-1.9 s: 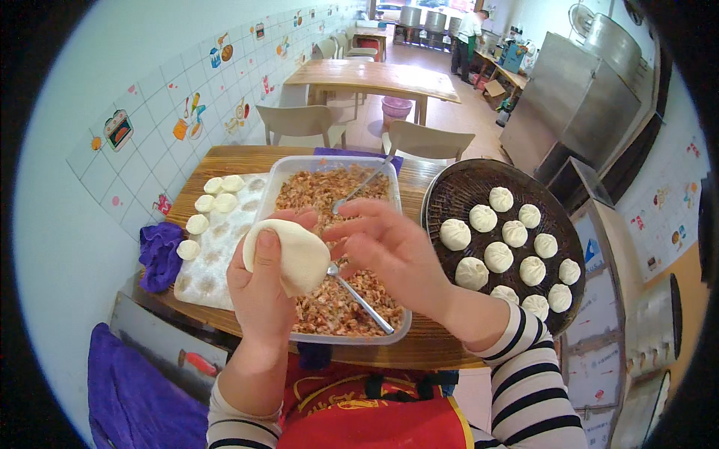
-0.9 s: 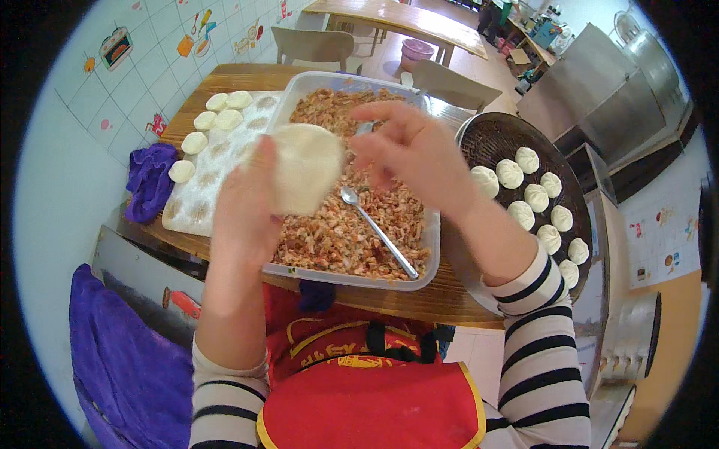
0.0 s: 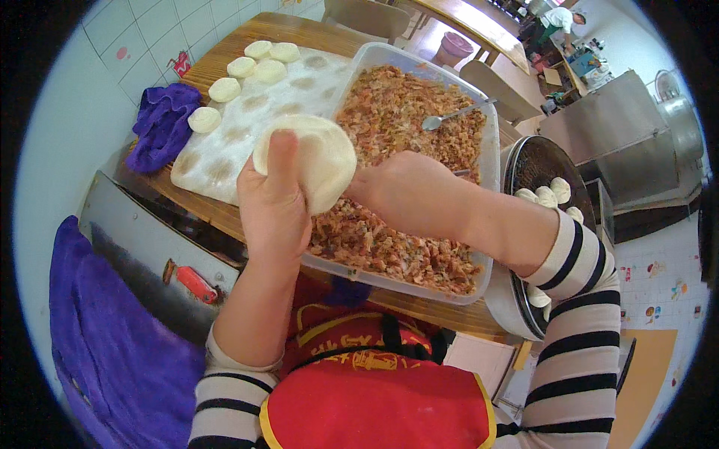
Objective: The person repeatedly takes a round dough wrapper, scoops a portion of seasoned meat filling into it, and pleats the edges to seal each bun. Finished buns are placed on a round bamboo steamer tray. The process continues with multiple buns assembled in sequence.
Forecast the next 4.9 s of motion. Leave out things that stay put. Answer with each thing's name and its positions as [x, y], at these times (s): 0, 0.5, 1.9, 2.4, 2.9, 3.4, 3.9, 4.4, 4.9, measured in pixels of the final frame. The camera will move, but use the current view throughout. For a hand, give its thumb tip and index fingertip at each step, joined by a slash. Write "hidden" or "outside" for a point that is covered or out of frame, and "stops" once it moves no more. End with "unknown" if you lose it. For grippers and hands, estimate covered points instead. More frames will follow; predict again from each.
white dough wrapper / bun: [308, 163] [319, 151] [356, 171] [384, 165] [384, 172] [400, 194] [400, 178] [430, 212] [445, 228]
metal spoon: [404, 185] [412, 236] [486, 237] [503, 197] [500, 189] [513, 191] [453, 252] stops
left hand: [288, 130]/[303, 124] [306, 124]/[319, 120] [361, 157]/[356, 138] [417, 180]/[384, 139] [380, 150]/[392, 138] [390, 170]/[408, 167] [381, 156]/[404, 142] [410, 227]/[435, 169] [419, 228]/[451, 194]
right hand: [375, 201]/[361, 191] [403, 263]/[373, 238] [471, 249]/[466, 238] [488, 198]/[477, 183] [501, 202]/[478, 176] [502, 201]/[489, 175] [464, 198]/[455, 175] [474, 217]/[469, 196] [481, 233]/[479, 216]

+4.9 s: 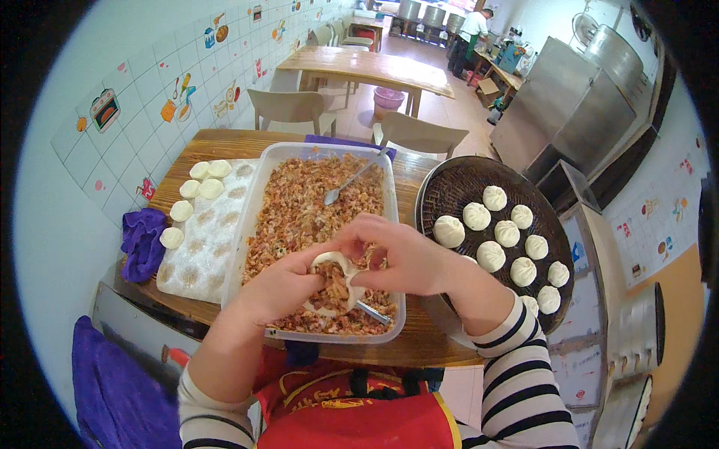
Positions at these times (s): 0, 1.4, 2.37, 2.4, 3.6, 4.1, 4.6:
white dough wrapper / bun: [335, 283] [337, 271] [340, 260] [339, 253] [320, 278] [325, 279] [328, 277]
left hand: [319, 288]/[347, 252] [321, 275]/[330, 229] [317, 253]/[320, 220] [312, 244]/[311, 213] [306, 219]/[346, 240] [295, 216]/[350, 236] [283, 226]/[341, 238]
right hand: [356, 278]/[350, 265] [362, 260]/[359, 249] [366, 248]/[368, 240] [368, 243]/[371, 236] [346, 284]/[334, 280] [351, 277]/[343, 260] [358, 268]/[351, 256]

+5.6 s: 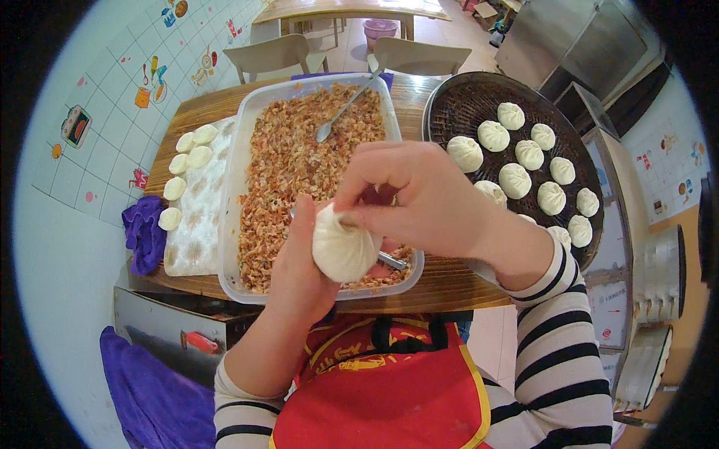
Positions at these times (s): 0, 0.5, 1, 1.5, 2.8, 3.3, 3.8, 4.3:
white dough wrapper / bun: [346, 242] [405, 156] [448, 119] [449, 117] [457, 116] stops
white dough wrapper / bun: [170, 219] [170, 219] [170, 219] [170, 219] [170, 219] [143, 150] [289, 178] [268, 228]
left hand: [287, 195]/[363, 200] [257, 198]/[320, 172] [282, 204]/[314, 203] [308, 221]/[335, 215] [189, 178]/[178, 175] [132, 133]/[152, 131] [271, 152]/[300, 120] [237, 196]/[281, 127]
right hand: [350, 221]/[339, 208] [417, 187]/[406, 124] [457, 137]/[445, 105] [450, 125]/[442, 103] [500, 218]/[491, 198] [418, 222]/[396, 181] [325, 173]/[301, 136] [310, 213]/[284, 188]

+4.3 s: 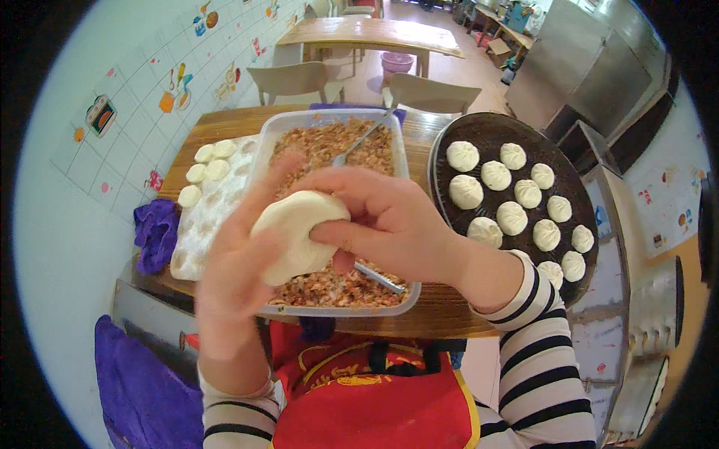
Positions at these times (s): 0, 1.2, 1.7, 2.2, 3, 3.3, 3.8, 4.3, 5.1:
white dough wrapper / bun: [299, 236] [222, 235] [223, 232] [245, 237] [246, 234] [250, 241] [263, 234] [268, 235] [263, 240]
metal spoon: [365, 271] [330, 216] [383, 172] [371, 204] [379, 190] [380, 234] [367, 187] [412, 159] [407, 261]
left hand: [273, 208]/[306, 155] [228, 217]/[227, 207] [233, 210]/[239, 206] [246, 218]/[255, 211] [258, 222]/[252, 204] [245, 220]/[254, 210] [294, 228]/[273, 207] [271, 228]/[276, 208] [262, 229]/[265, 209]
right hand: [326, 231]/[305, 208] [317, 203]/[323, 206] [361, 187]/[360, 181] [358, 218]/[363, 219] [369, 204]/[364, 194] [368, 240]/[368, 238] [366, 193]/[368, 191] [403, 161]/[406, 161] [391, 265]/[386, 261]

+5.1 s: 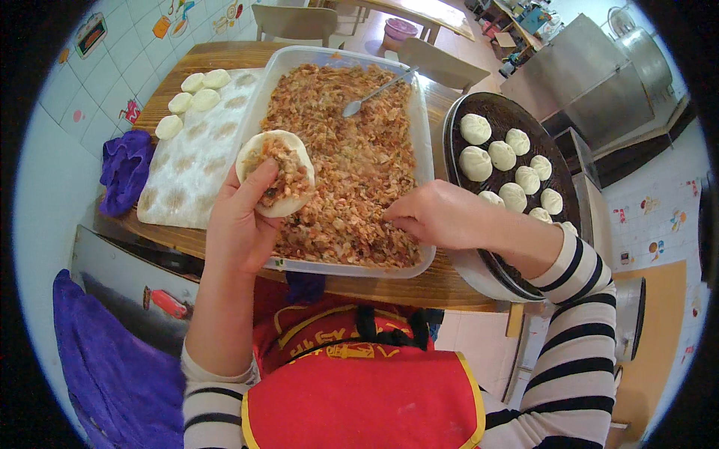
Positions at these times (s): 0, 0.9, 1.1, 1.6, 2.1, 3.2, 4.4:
white dough wrapper / bun: [275, 173] [279, 177] [285, 176] [292, 162] [299, 167] [350, 154] [353, 163]
metal spoon: [421, 222] [396, 230] [388, 164] [380, 133] [392, 203] stops
left hand: [266, 163]/[270, 141] [270, 158]/[277, 143] [267, 148]/[295, 142] [296, 156]/[296, 130] [273, 160]/[309, 132] [325, 135]/[348, 114] [336, 163]/[344, 125]
right hand: [402, 224]/[395, 219] [382, 238]/[376, 235] [383, 180]/[368, 163] [386, 154]/[366, 136] [373, 152]/[362, 139] [391, 147]/[387, 133] [387, 163]/[387, 148]

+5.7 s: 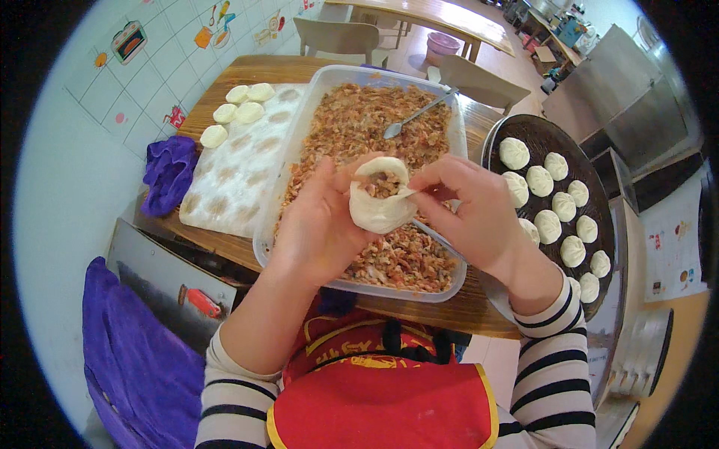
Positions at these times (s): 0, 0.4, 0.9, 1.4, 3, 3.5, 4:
white dough wrapper / bun: [382, 195] [382, 211] [372, 219] [371, 234] [417, 246] [543, 136] [523, 138]
left hand: [338, 156]/[384, 154] [380, 194]/[388, 172] [337, 162]/[396, 172] [340, 162]/[396, 199] [345, 173]/[417, 181] [270, 219]/[296, 218] [278, 223]/[303, 229]
right hand: [420, 194]/[423, 187] [411, 210]/[410, 197] [407, 224]/[399, 208] [411, 237]/[400, 224] [428, 266]/[428, 199] [537, 140]/[536, 121] [522, 150]/[519, 120]

